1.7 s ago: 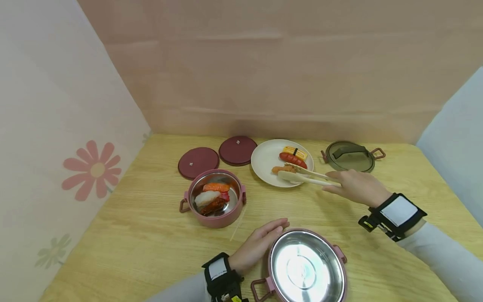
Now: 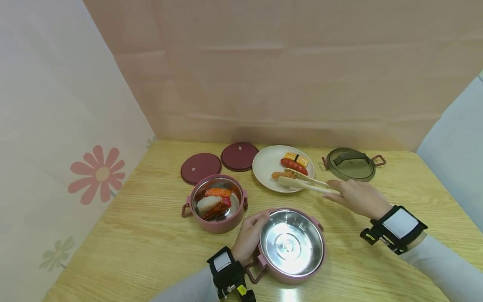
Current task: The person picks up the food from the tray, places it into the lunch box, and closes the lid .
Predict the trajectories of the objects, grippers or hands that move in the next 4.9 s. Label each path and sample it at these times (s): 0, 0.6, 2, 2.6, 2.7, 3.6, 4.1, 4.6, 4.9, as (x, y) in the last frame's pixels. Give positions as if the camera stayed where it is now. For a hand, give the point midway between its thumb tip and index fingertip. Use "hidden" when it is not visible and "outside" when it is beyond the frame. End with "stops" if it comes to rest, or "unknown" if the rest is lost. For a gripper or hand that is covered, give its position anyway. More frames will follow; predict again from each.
cream kitchen tongs: (321, 186) (323, 184) (332, 190) (333, 196) (334, 198) (339, 205) (337, 212) (329, 211) (327, 212)
larger pink steel lunch box bowl: (292, 245) (291, 236) (289, 224) stops
fried chicken drumstick: (284, 175) (282, 171) (284, 179) (285, 185) (286, 185) (289, 196) (288, 204) (282, 206) (279, 208)
left hand: (276, 212) (273, 206) (268, 199) stops
right hand: (331, 191) (334, 189) (342, 197) (345, 203) (346, 203) (353, 210) (350, 218) (337, 216) (333, 217)

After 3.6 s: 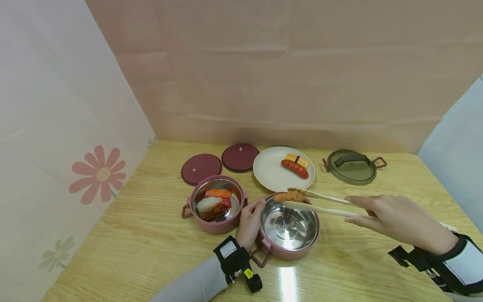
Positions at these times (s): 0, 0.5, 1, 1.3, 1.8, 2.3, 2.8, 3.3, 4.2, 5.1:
cream kitchen tongs: (340, 207) (337, 214) (329, 213) (327, 214) (326, 213) (328, 213) (336, 214) (349, 201) (340, 183) (332, 187)
fried chicken drumstick: (289, 197) (288, 205) (282, 207) (279, 209) (279, 209) (280, 211) stops
right hand: (353, 213) (351, 220) (337, 218) (334, 219) (332, 218) (334, 220) (346, 221) (362, 206) (349, 188) (340, 191)

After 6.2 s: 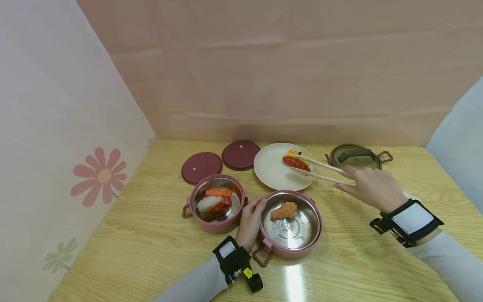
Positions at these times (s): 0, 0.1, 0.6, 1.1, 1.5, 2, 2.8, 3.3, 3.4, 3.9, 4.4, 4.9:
cream kitchen tongs: (334, 175) (334, 175) (333, 176) (332, 176) (331, 177) (328, 181) (326, 187) (324, 186) (324, 186) (324, 186) (325, 183) (331, 183)
red sausage: (297, 164) (297, 164) (297, 164) (296, 164) (294, 165) (290, 169) (286, 176) (284, 175) (284, 175) (284, 175) (284, 170) (282, 168)
right hand: (346, 180) (346, 181) (343, 181) (342, 181) (342, 182) (339, 186) (336, 191) (334, 192) (334, 193) (334, 191) (336, 190) (344, 193)

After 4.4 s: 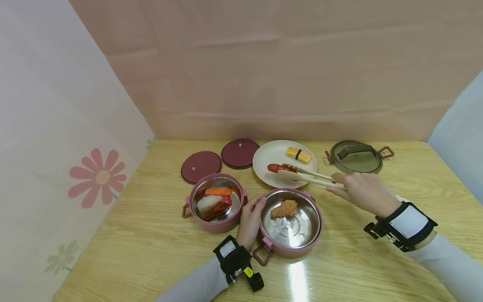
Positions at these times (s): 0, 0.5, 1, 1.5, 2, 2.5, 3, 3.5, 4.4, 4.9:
cream kitchen tongs: (325, 180) (330, 181) (335, 191) (340, 198) (343, 210) (344, 218) (340, 225) (336, 222) (338, 220) (345, 209)
red sausage: (283, 169) (281, 167) (282, 178) (284, 186) (285, 200) (288, 211) (285, 221) (281, 219) (283, 222) (282, 223)
right hand: (336, 187) (343, 191) (348, 200) (355, 209) (360, 221) (357, 228) (351, 233) (347, 231) (348, 228) (359, 217)

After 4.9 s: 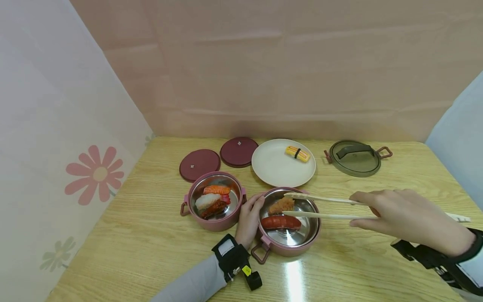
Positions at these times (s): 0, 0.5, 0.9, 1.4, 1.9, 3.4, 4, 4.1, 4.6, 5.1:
cream kitchen tongs: (343, 209) (340, 207) (333, 208) (329, 208) (326, 206) (334, 164) (331, 162) (330, 162) stops
right hand: (358, 217) (352, 212) (345, 214) (339, 214) (336, 213) (351, 170) (345, 168) stops

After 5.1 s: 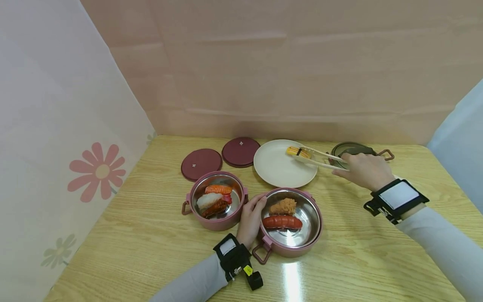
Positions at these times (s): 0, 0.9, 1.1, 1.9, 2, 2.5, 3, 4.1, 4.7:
cream kitchen tongs: (329, 162) (329, 163) (327, 166) (327, 171) (328, 175) (336, 187) (343, 197) (350, 223) (354, 234)
yellow egg sushi with seaweed band: (299, 153) (298, 152) (296, 154) (287, 158) (286, 160) (286, 171) (289, 180) (289, 206) (290, 219)
right hand: (345, 167) (344, 173) (345, 176) (341, 179) (341, 181) (349, 196) (357, 207) (363, 235) (367, 244)

